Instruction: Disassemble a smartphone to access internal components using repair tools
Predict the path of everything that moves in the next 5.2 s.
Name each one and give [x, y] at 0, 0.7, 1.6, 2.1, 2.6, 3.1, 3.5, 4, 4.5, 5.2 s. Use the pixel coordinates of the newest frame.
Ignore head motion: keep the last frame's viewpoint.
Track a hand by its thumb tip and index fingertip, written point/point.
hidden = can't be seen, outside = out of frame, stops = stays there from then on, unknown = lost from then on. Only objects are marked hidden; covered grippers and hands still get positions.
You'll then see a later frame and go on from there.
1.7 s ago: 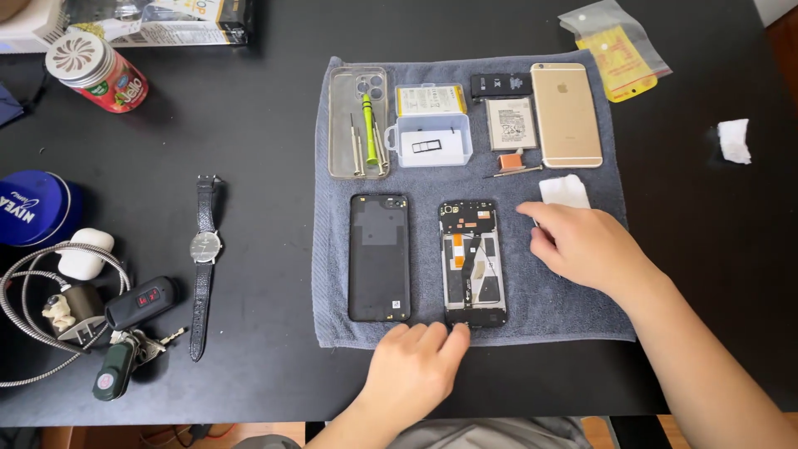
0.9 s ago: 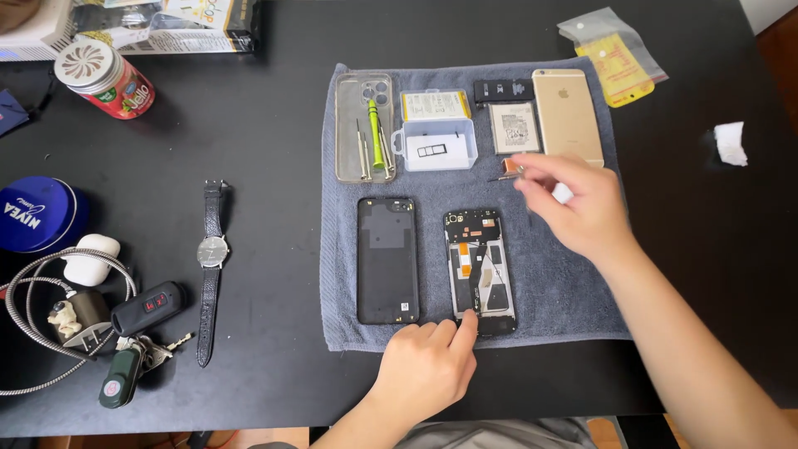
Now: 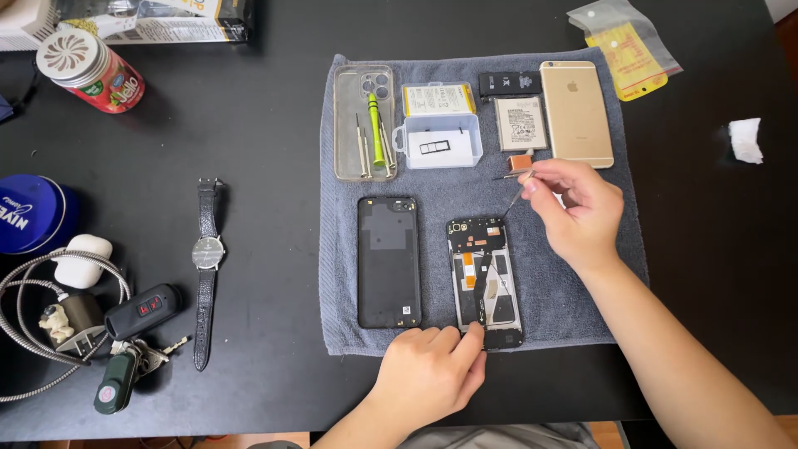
small silver precision screwdriver: [519, 193] [517, 195] [512, 203] [510, 204] [506, 205] [512, 200] stops
right hand: [530, 181]/[537, 171] [528, 186]/[530, 175] [511, 201]/[526, 194] [513, 202]/[526, 195] [510, 204]/[518, 196] [513, 195]/[526, 193] [516, 192]/[528, 192] stops

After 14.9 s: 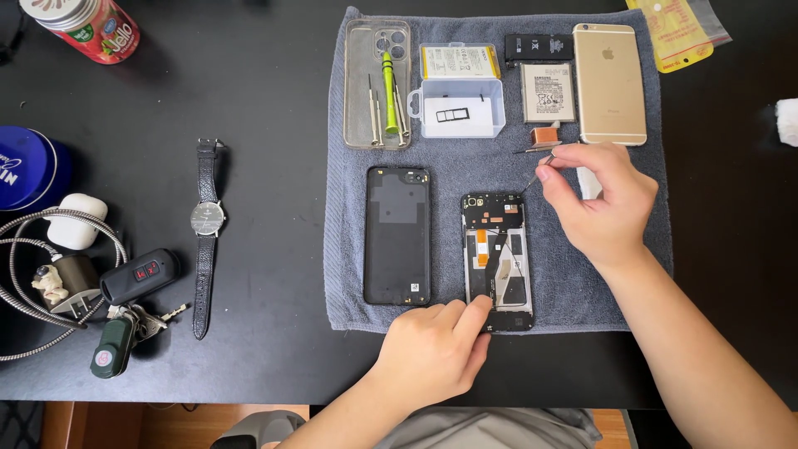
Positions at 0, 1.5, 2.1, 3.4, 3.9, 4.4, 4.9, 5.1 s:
small silver precision screwdriver: [537, 175] [539, 175] [537, 174] [539, 174] [541, 174] [556, 165] [575, 148] [575, 148]
left hand: [481, 335]/[483, 305] [481, 334]/[483, 304] [481, 334]/[483, 304] [481, 335]/[483, 305] [482, 336]/[483, 304] [482, 244]/[482, 243] [506, 184]/[515, 198] [523, 185]/[528, 206]
right hand: [545, 164]/[558, 154] [551, 162]/[556, 152] [545, 160]/[551, 152] [547, 161]/[561, 151] [544, 164]/[566, 154] [568, 151]/[598, 131] [585, 137]/[613, 115] [583, 138]/[611, 118]

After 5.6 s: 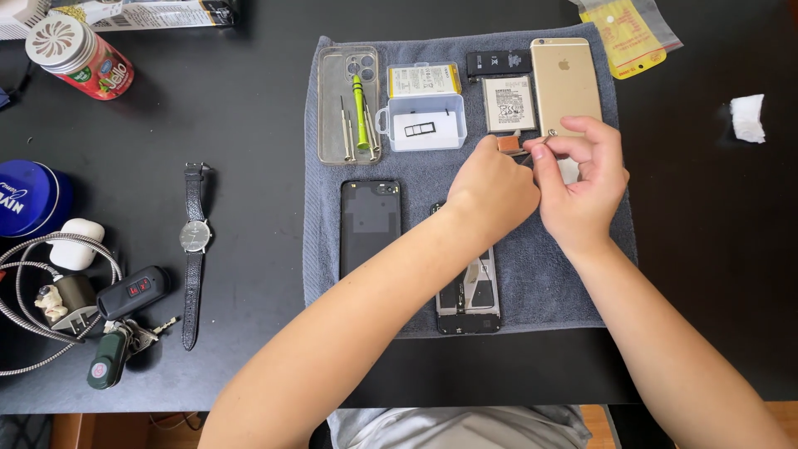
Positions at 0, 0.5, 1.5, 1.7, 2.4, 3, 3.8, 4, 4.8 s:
left hand: [504, 190]/[506, 207] [491, 188]/[500, 199] [484, 194]/[493, 196] [487, 195]/[494, 196] [484, 201]/[488, 199] [482, 199]/[488, 200] [480, 195]/[486, 194] [465, 188]/[464, 188] [449, 198]/[453, 194]

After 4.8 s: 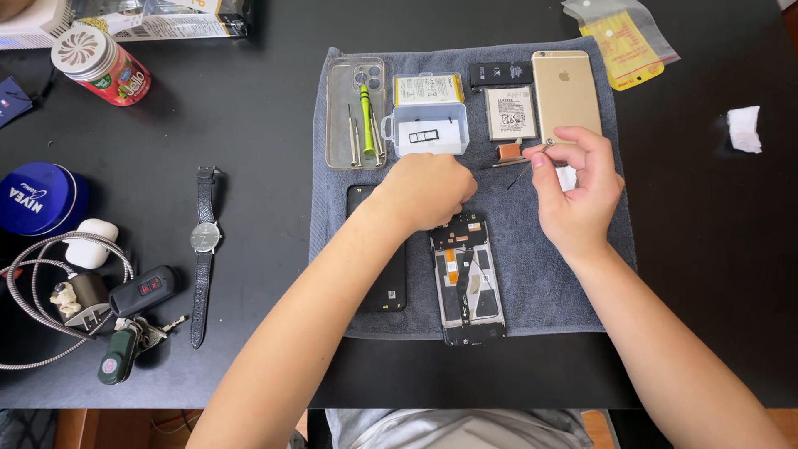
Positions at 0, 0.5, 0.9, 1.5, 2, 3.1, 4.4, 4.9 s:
small silver precision screwdriver: [530, 165] [530, 165] [530, 166] [530, 165] [500, 191] [490, 209] stops
opened smartphone with exposed internals: [466, 278] [466, 278] [466, 278] [466, 278] [468, 278] [457, 264] stops
left hand: [452, 202]/[455, 198] [460, 198]/[463, 201] [421, 123]/[416, 127] [423, 148]/[419, 150] [470, 367]/[468, 314] [453, 313]/[416, 275] [462, 338]/[455, 292] [469, 331]/[456, 294]
right hand: [537, 152]/[557, 132] [539, 151]/[556, 132] [538, 152]/[554, 132] [538, 153]/[554, 135] [504, 187]/[503, 176] [493, 205]/[501, 199] stops

